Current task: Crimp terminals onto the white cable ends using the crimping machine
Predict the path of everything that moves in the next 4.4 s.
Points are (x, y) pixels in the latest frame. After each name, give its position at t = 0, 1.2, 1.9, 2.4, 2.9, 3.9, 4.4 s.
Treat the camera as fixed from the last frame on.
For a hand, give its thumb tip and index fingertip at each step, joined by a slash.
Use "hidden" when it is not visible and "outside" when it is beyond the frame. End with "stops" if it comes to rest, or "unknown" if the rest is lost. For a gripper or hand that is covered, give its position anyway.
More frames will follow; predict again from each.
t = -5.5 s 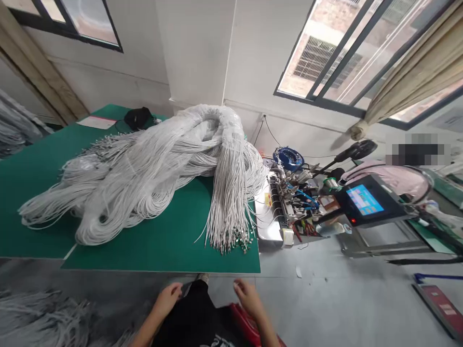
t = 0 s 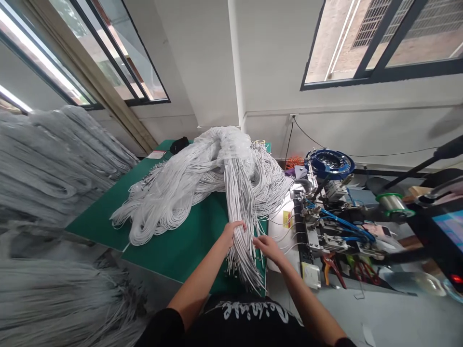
small bunch of white cables: hidden hidden hidden hidden hidden (255, 254) (273, 248)
left hand: (243, 221)/(244, 226) (237, 232)/(243, 234) (237, 233)/(242, 234) (236, 239)/(234, 244) (208, 265)/(209, 259) (242, 259)/(241, 252) (270, 244)/(273, 236)
right hand: (251, 239)/(253, 246) (238, 214)/(243, 218) (243, 217)/(245, 219) unknown

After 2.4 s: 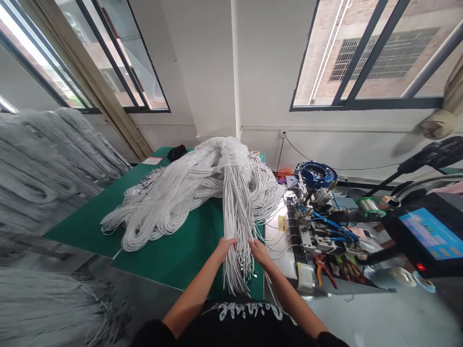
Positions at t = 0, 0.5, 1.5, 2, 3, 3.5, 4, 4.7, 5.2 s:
small bunch of white cables: hidden hidden (255, 254) (272, 247) (279, 253) (278, 259) (281, 257) stops
left hand: (238, 239)/(235, 244) (210, 265)/(211, 259) (242, 260)/(241, 254) (269, 244)/(271, 237) (287, 261)/(281, 261) (286, 264)/(291, 260) (290, 261)/(292, 261) (292, 265)/(294, 262) (290, 261)/(300, 260)

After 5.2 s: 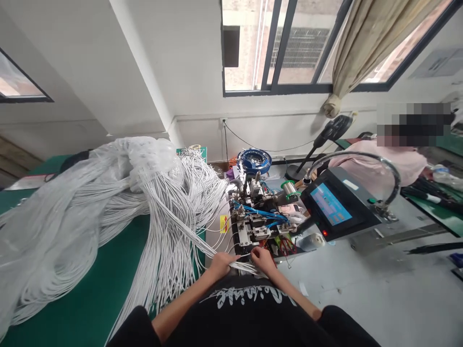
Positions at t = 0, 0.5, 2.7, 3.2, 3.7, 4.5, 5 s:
left hand: (230, 264)/(241, 258) (229, 264)/(239, 258) (226, 262)/(235, 255) (224, 266)/(236, 257) (228, 264)/(233, 256) (224, 266)/(233, 257) (227, 266)/(234, 265)

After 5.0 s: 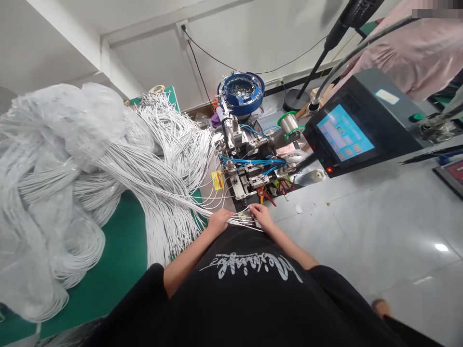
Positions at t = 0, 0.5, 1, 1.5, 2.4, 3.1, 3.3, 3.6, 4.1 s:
right hand: (249, 206)/(248, 210) (250, 205)/(249, 207) (249, 202)/(249, 205) (249, 201)/(249, 205) (246, 216)/(248, 219) (246, 205)/(249, 209) (246, 204)/(248, 209) (247, 204)/(250, 209) (249, 202)/(250, 206)

